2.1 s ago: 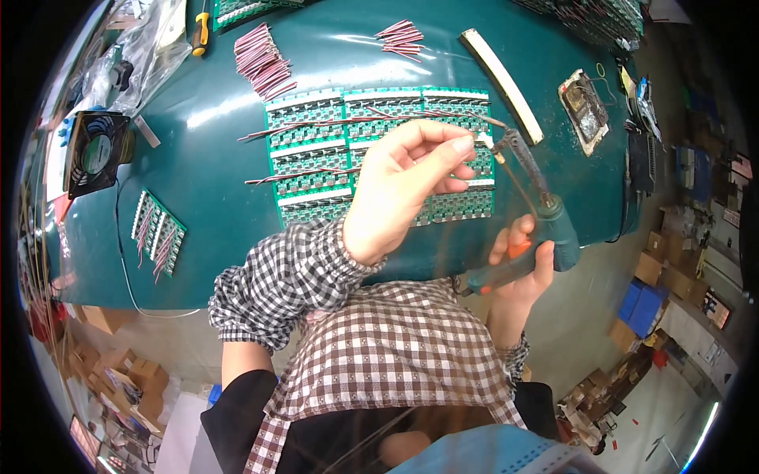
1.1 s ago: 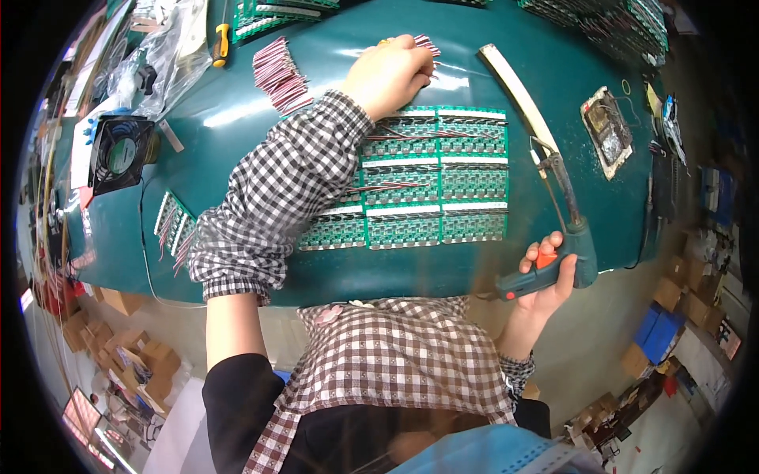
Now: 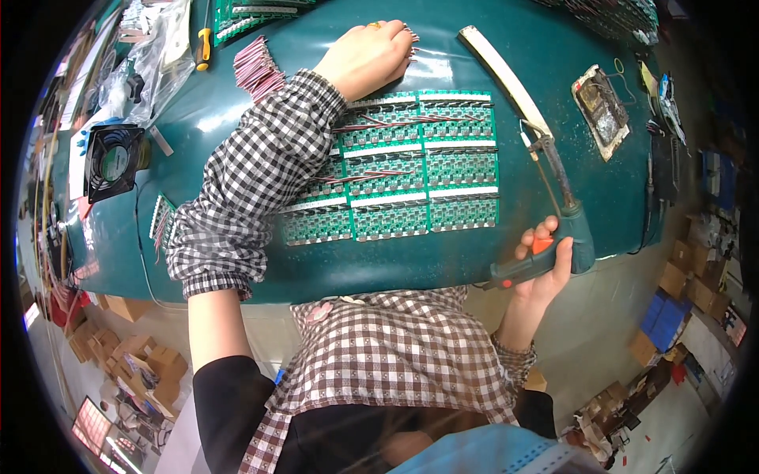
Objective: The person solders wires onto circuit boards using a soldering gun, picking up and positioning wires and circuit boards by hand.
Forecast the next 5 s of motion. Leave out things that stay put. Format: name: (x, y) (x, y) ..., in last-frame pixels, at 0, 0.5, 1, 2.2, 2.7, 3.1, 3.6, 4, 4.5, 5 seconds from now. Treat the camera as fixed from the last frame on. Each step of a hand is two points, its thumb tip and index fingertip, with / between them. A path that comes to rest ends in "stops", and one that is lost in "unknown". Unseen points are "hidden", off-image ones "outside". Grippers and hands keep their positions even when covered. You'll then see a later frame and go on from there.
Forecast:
teal soldering gun with orange trigger: (572, 222) (575, 236) (573, 248) (559, 241) (552, 232) (546, 229) (544, 229) (599, 232) (650, 205) (674, 238)
left hand: (405, 57)/(401, 46) (403, 60)/(404, 51) (405, 141)/(402, 137) (414, 168)/(411, 166) (416, 168)/(413, 166) (415, 167)/(414, 165) (416, 168)/(415, 166) (419, 170)/(418, 166) (416, 175)/(411, 170) (416, 175)/(411, 169)
right hand: (570, 240)/(549, 225) (573, 255)/(554, 236) (578, 269)/(554, 248) (556, 264)/(538, 242) (554, 246)/(530, 237) (548, 244)/(527, 237) (538, 248)/(524, 238) (599, 250)/(576, 234) (640, 207)/(636, 206) (660, 238)/(658, 232)

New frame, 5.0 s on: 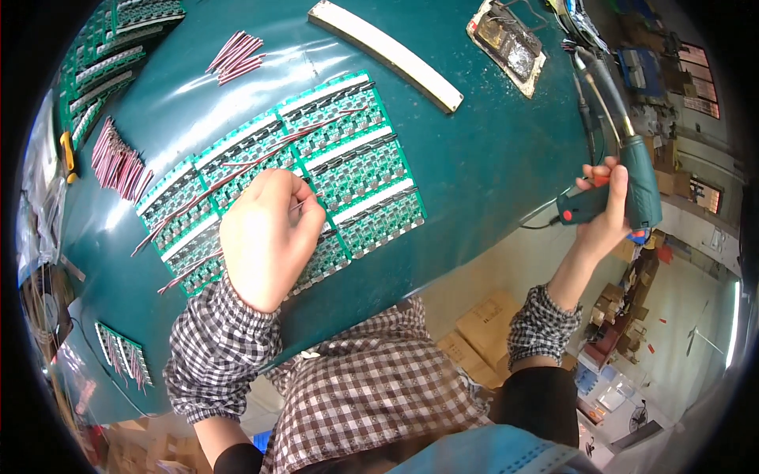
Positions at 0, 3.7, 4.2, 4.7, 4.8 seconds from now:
teal soldering gun with orange trigger: (634, 160) (473, 221) (474, 218) (479, 221) (480, 222)
right hand: (619, 165)/(612, 158) (466, 265)/(460, 238) (464, 260)/(463, 234) (465, 263)/(465, 236) (468, 264)/(466, 237)

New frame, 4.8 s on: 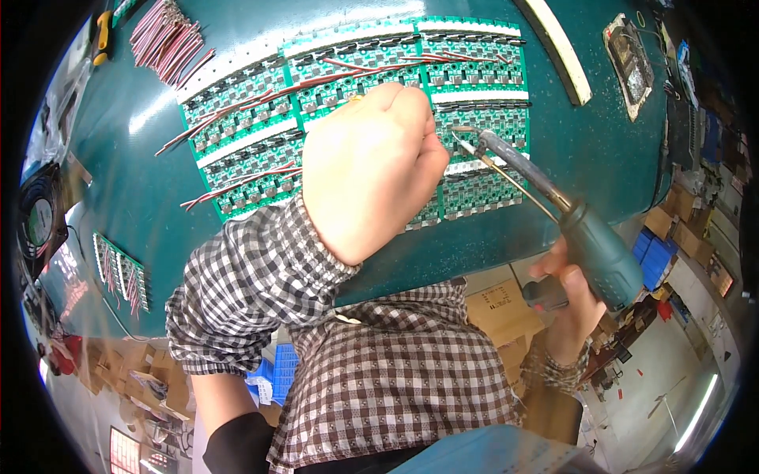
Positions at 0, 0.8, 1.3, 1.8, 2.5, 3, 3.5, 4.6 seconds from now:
teal soldering gun with orange trigger: (584, 231) (580, 229) (576, 229) (574, 231) (575, 232) (573, 231) (578, 234) (571, 240)
right hand: (563, 270)/(561, 240) (561, 272)/(553, 237) (553, 273)/(556, 237) (550, 271)/(551, 239) (549, 276)/(554, 240) (544, 272)/(551, 237) (547, 274)/(551, 242) (547, 280)/(546, 244)

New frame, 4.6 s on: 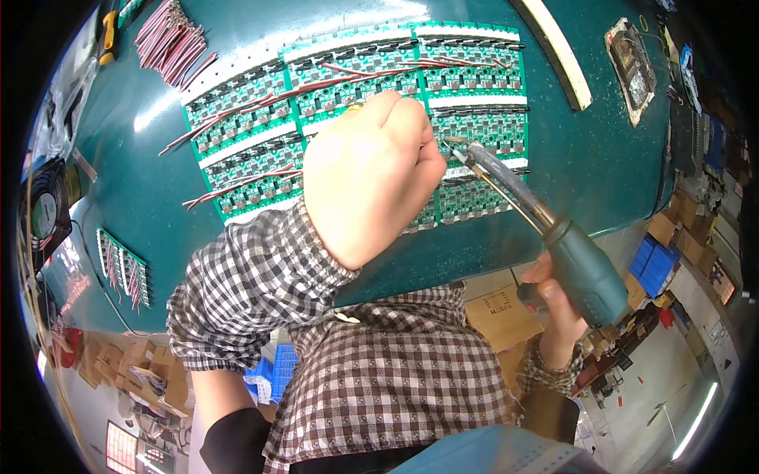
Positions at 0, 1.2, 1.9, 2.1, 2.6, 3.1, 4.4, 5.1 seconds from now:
teal soldering gun with orange trigger: (569, 245) (570, 247) (609, 218) (614, 192) (589, 171) (622, 196) (606, 198) (618, 212)
short red and black wire: hidden hidden (413, 147) (409, 147) (397, 148) (397, 148) hidden hidden
right hand: (544, 285)/(545, 249) (539, 282)/(548, 245) (605, 251)/(577, 224) (626, 219)/(586, 196) (596, 208)/(560, 170) (626, 222)/(592, 202) (607, 216)/(576, 197) (617, 229)/(583, 205)

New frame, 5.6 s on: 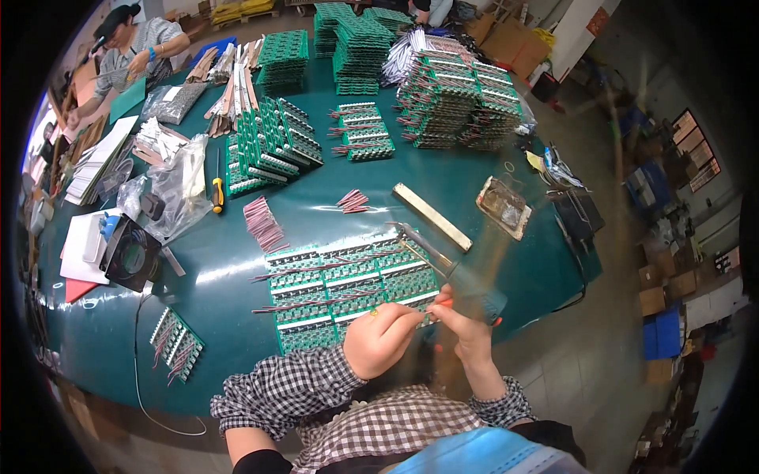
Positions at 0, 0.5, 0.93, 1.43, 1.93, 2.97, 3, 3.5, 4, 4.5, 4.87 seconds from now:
teal soldering gun with orange trigger: (467, 288) (467, 290) (466, 290) (514, 276) (505, 272) (509, 279) (509, 279) (548, 296) (599, 301) (511, 294) (491, 307)
short red and black wire: (425, 313) (425, 316) (419, 316) (390, 305) (351, 292) (360, 294) (361, 293) (363, 294) (366, 293) hidden hidden
left hand: (410, 324)/(417, 316) (414, 324)/(418, 316) (414, 321)/(411, 315) (392, 312)/(388, 309) (350, 294)/(347, 293) (352, 298)/(349, 300) (352, 299)/(350, 301) (361, 302)/(357, 301) (362, 300)/(359, 297) (371, 306)/(382, 298) (388, 275)/(393, 270)
right hand: (438, 307)/(446, 288) (439, 308)/(448, 291) (443, 305)/(447, 293) (521, 283)/(502, 280) (513, 278)/(493, 275) (516, 282)/(497, 279) (517, 282)/(498, 279) (552, 302)/(535, 297) (601, 314)/(587, 305) (509, 316)/(487, 305) (487, 334)/(466, 317)

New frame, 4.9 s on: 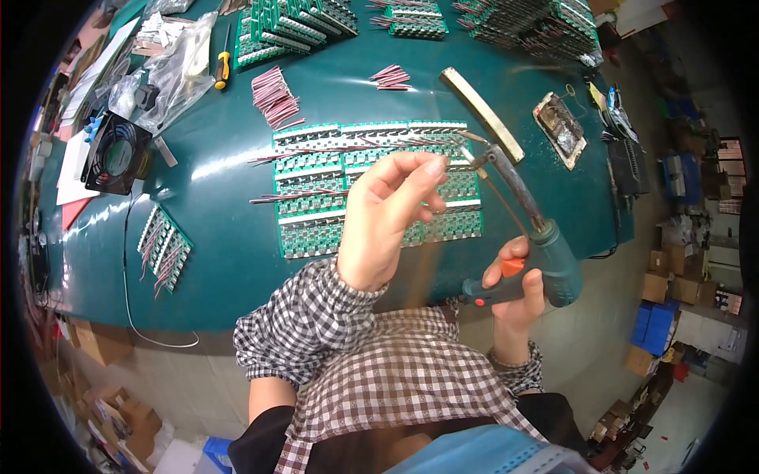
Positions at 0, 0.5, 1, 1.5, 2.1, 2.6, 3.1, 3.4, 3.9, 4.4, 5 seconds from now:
teal soldering gun with orange trigger: (548, 242) (534, 245) (517, 243) (525, 241) hidden hidden (604, 204) (583, 223) (564, 225) (555, 231) (580, 222)
left hand: (435, 169)/(441, 164) (436, 158)/(442, 160) (422, 157)/(427, 160) (421, 164)/(429, 165) (406, 211)/(413, 199) (399, 208)/(408, 197) (410, 200)/(412, 187) (457, 194)/(461, 184) (472, 168)/(476, 165) (465, 167)/(471, 170) (427, 190)/(430, 176)
right hand: (536, 273)/(514, 244) (520, 272)/(499, 246) (499, 268)/(481, 246) (510, 264)/(494, 243) unknown

